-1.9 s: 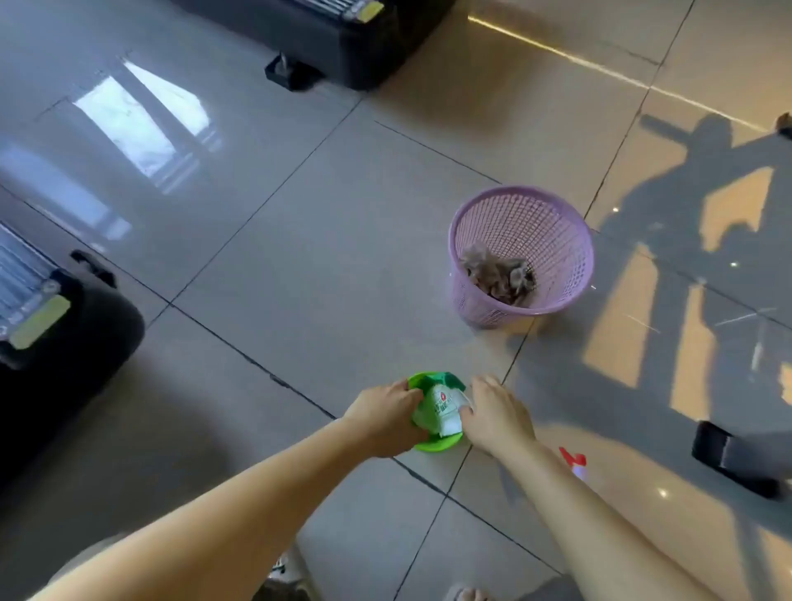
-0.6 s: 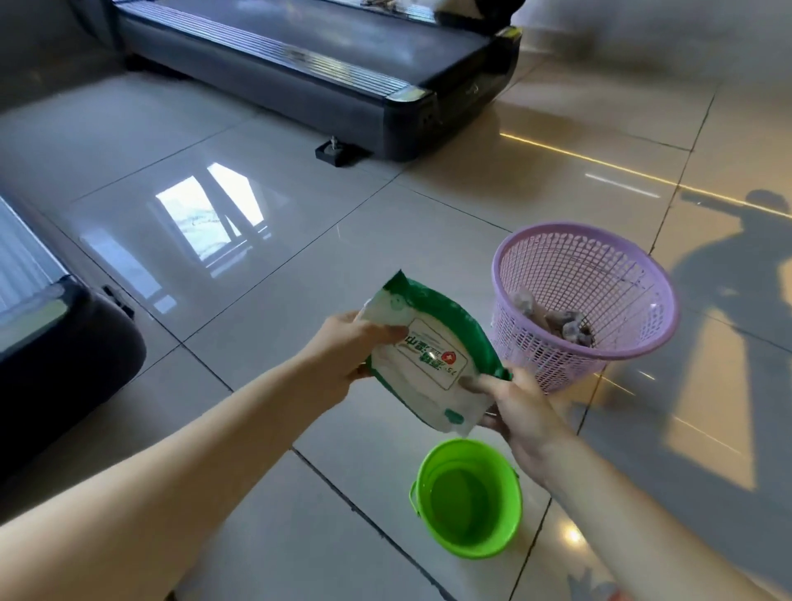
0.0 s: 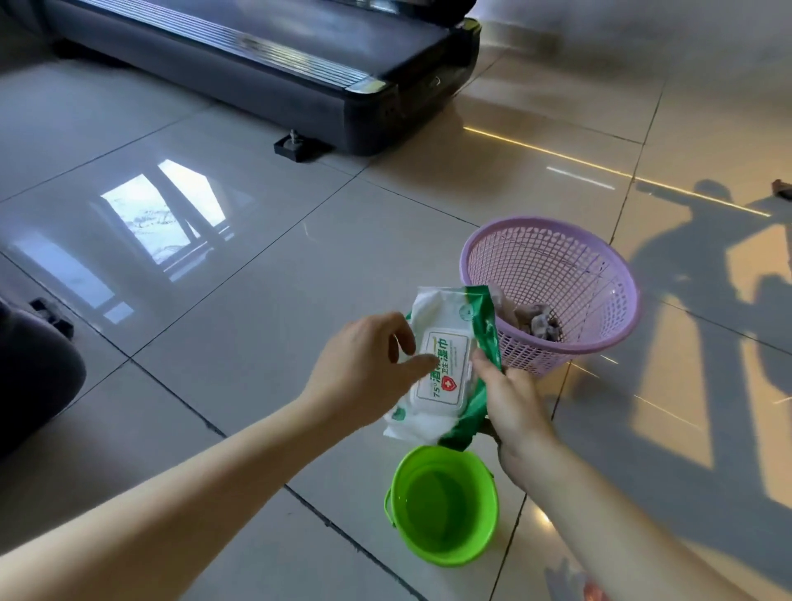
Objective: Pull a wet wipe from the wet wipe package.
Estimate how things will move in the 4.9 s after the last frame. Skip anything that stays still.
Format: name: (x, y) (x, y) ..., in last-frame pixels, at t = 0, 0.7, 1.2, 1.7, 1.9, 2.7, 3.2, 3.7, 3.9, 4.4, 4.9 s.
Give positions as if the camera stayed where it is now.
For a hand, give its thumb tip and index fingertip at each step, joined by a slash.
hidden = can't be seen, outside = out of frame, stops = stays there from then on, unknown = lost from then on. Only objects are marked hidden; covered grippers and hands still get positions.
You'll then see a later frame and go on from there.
green and white wet wipe package: (443, 367) (457, 362) (465, 364) (443, 376) (440, 376) (464, 365) (442, 374) (433, 375) (436, 375) (444, 373) (444, 369)
left hand: (437, 353)/(409, 346) (463, 357)/(431, 366) (397, 346)/(386, 324) (427, 361)/(432, 356) (425, 361)/(427, 362) (439, 383)/(438, 372) (420, 371)/(421, 373) (415, 377)/(420, 388) (426, 373)/(418, 386) (429, 374)/(423, 383) (428, 370)/(424, 380)
right hand: (470, 351)/(450, 364) (475, 362)/(455, 344) (491, 361)/(478, 348) (464, 365)/(443, 353) (461, 367)/(439, 355) (479, 338)/(472, 348) (454, 343)/(444, 353) (445, 350)/(454, 381) (444, 349)/(453, 380) (457, 341)/(454, 367) (458, 344)/(472, 375)

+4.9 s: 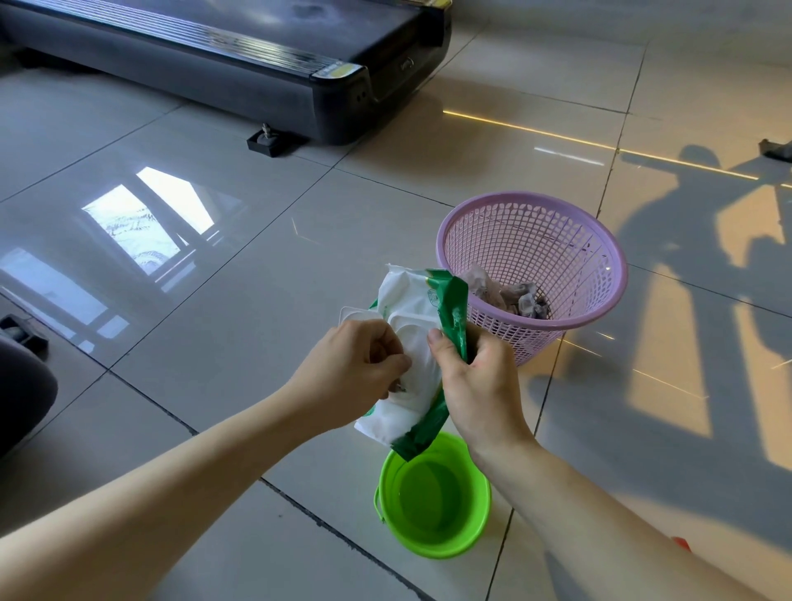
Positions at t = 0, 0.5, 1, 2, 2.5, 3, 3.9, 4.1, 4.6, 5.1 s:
green and white wet wipe package: (416, 357) (429, 351) (416, 343) (425, 358) (424, 359) (419, 374) (414, 354) (413, 355) (436, 348) (431, 349)
white wet wipe: hidden hidden hidden (412, 353) (393, 324) (397, 321) (339, 426) (340, 428) (355, 416) (330, 437)
left hand: (400, 359)/(396, 370) (404, 348)/(396, 359) (391, 344)/(392, 331) (392, 339)/(397, 344) (368, 299)/(374, 305) (378, 283)/(375, 288) (407, 363)/(363, 369) (412, 356)/(352, 362) (404, 321)/(362, 349) (422, 353)/(393, 352)
right hand: (430, 329)/(446, 361) (436, 319)/(438, 335) (423, 332)/(432, 345) (438, 338)/(449, 357) (442, 342)/(455, 358) (444, 356)/(459, 369) (436, 337)/(419, 334) (427, 347)/(410, 340) (443, 340)/(436, 330) (455, 329)/(426, 324)

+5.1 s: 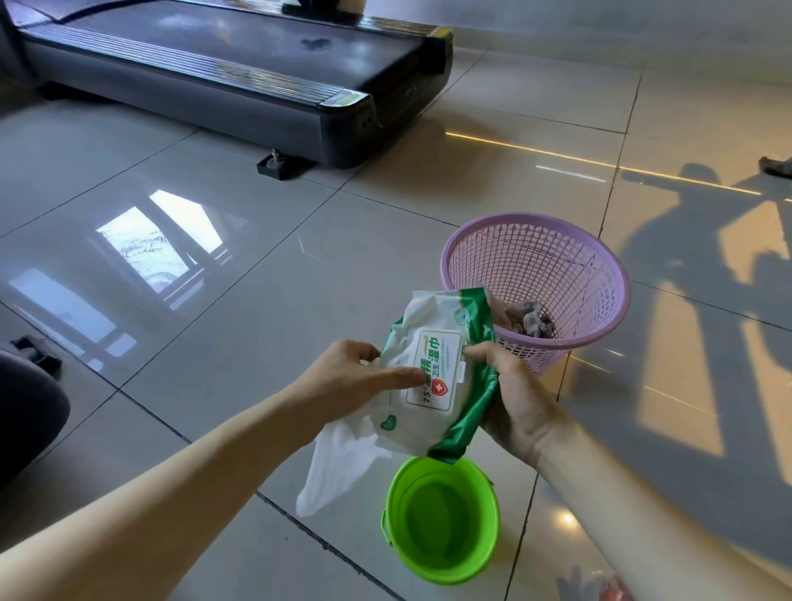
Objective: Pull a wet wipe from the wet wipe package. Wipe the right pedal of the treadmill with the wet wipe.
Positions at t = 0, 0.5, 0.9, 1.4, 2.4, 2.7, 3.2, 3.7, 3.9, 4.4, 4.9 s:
green and white wet wipe package: (436, 371) (429, 385) (447, 461) (441, 496) (395, 548) hidden hidden hidden hidden hidden hidden
white wet wipe: (337, 459) (330, 447) (331, 466) (332, 447) (164, 384) outside outside outside outside outside outside
left hand: (427, 374)/(399, 373) (418, 386)/(393, 383) (408, 431)/(366, 408) (368, 393)/(377, 406) (128, 423)/(133, 425) outside outside outside outside outside outside
right hand: (460, 349)/(431, 344) (441, 393)/(431, 376) (461, 428)/(459, 428) (461, 482)/(474, 488) (205, 358)/(164, 364) outside outside outside outside outside outside

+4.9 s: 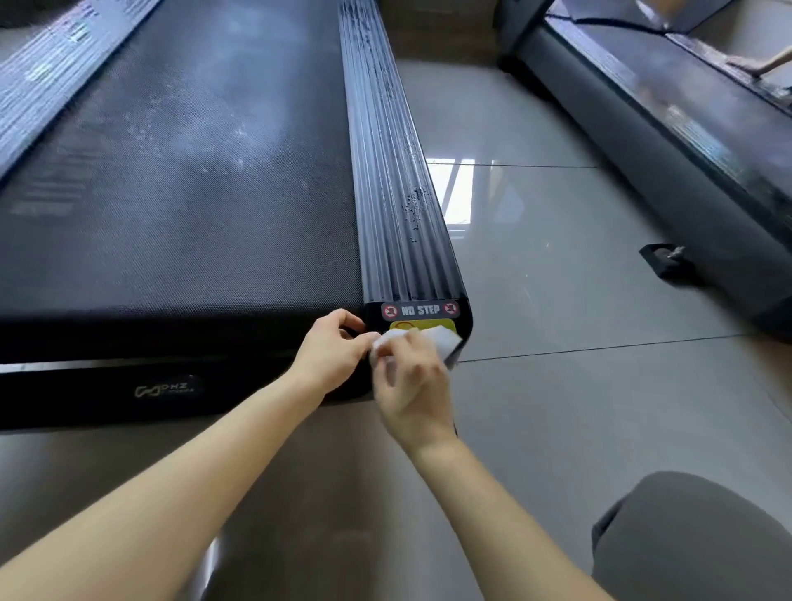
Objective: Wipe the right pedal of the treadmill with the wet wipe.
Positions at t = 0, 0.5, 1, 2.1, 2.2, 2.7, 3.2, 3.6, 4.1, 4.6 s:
white wet wipe: (423, 340) (441, 377) (406, 383) (467, 343) (458, 363) (464, 333) (468, 297) (469, 309) (451, 280) (441, 271)
left hand: (379, 332)/(367, 330) (379, 331)/(368, 327) (379, 331)/(368, 329) (376, 332)/(366, 331) (376, 332)/(366, 331) (371, 333)/(367, 334) (370, 333)/(366, 335) (374, 333)/(370, 342) (371, 334)/(366, 345) (379, 334)/(356, 344)
right hand: (386, 361)/(381, 360) (455, 360)/(453, 358) (415, 374)/(418, 368) (470, 336)/(473, 335) (460, 354)/(453, 359) (465, 333)/(460, 330) (483, 306)/(462, 295) (468, 311)/(463, 306) (450, 319)/(438, 292) (437, 318)/(430, 285)

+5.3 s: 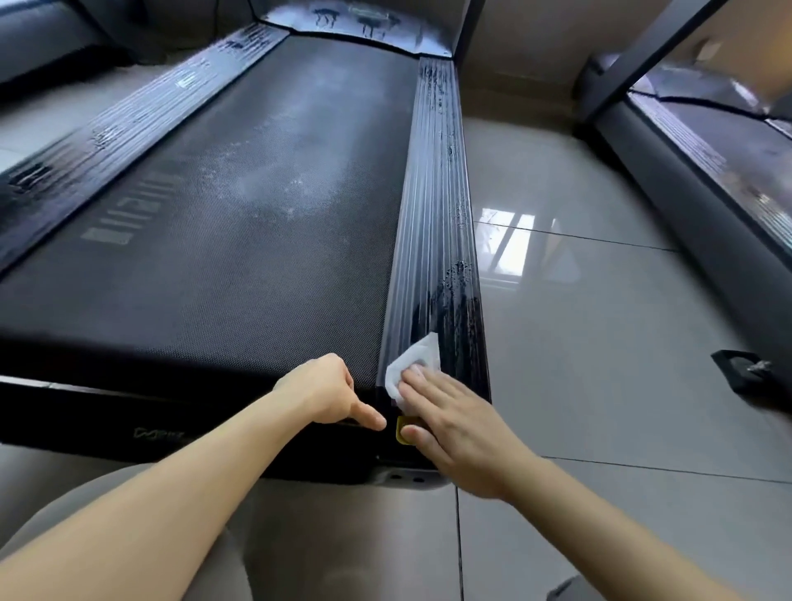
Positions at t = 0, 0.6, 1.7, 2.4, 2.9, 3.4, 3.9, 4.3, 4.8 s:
white wet wipe: (412, 364) (439, 350) (392, 328) (412, 292) (437, 323) (458, 303) (470, 248) (468, 269) (499, 358)
left hand: (388, 423)/(343, 409) (388, 425)/(339, 411) (395, 383)/(362, 376) (409, 366)/(372, 346) (446, 347)/(391, 332) (477, 362)/(385, 341) stops
right hand: (406, 422)/(404, 382) (424, 399)/(430, 363) (397, 366)/(390, 343) (416, 325)/(413, 302) (466, 369)/(434, 337) (483, 351)/(453, 318) (473, 285)/(459, 257) (474, 314)/(460, 282) (485, 382)/(477, 355)

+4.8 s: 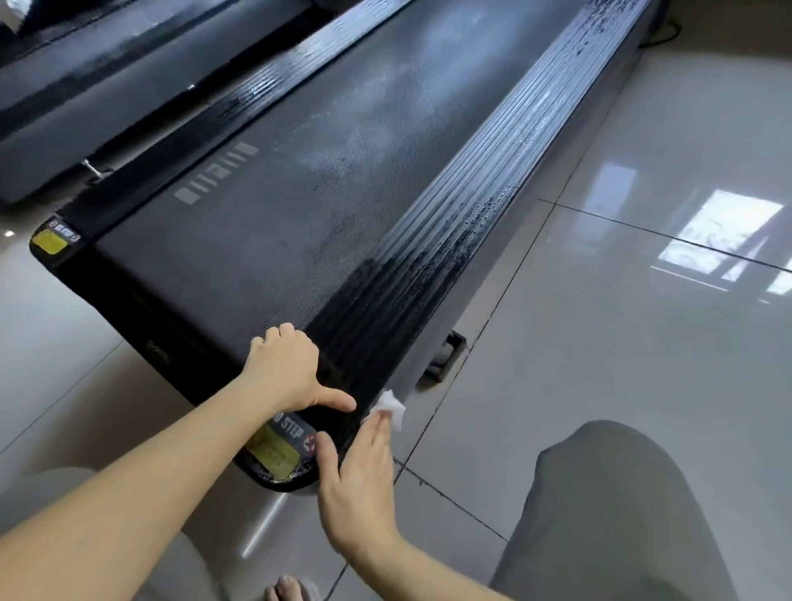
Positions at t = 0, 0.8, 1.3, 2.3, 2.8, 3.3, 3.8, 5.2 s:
white wet wipe: (387, 408) (383, 440) (399, 419) (425, 384) (367, 438) (392, 427) (403, 378) (389, 292)
left hand: (358, 403)/(294, 345) (358, 404)/(295, 348) (356, 407)/(292, 349) (355, 407)/(296, 358) (357, 403)/(299, 357) (360, 405)/(301, 361) (361, 405)/(302, 361) (375, 350)/(346, 305)
right hand: (323, 426)/(380, 393) (369, 398)/(361, 421) (435, 347)/(411, 371) (434, 347)/(402, 385) (394, 357)/(361, 397) (419, 366)/(393, 400) (437, 314)/(412, 353) (366, 340)/(376, 313)

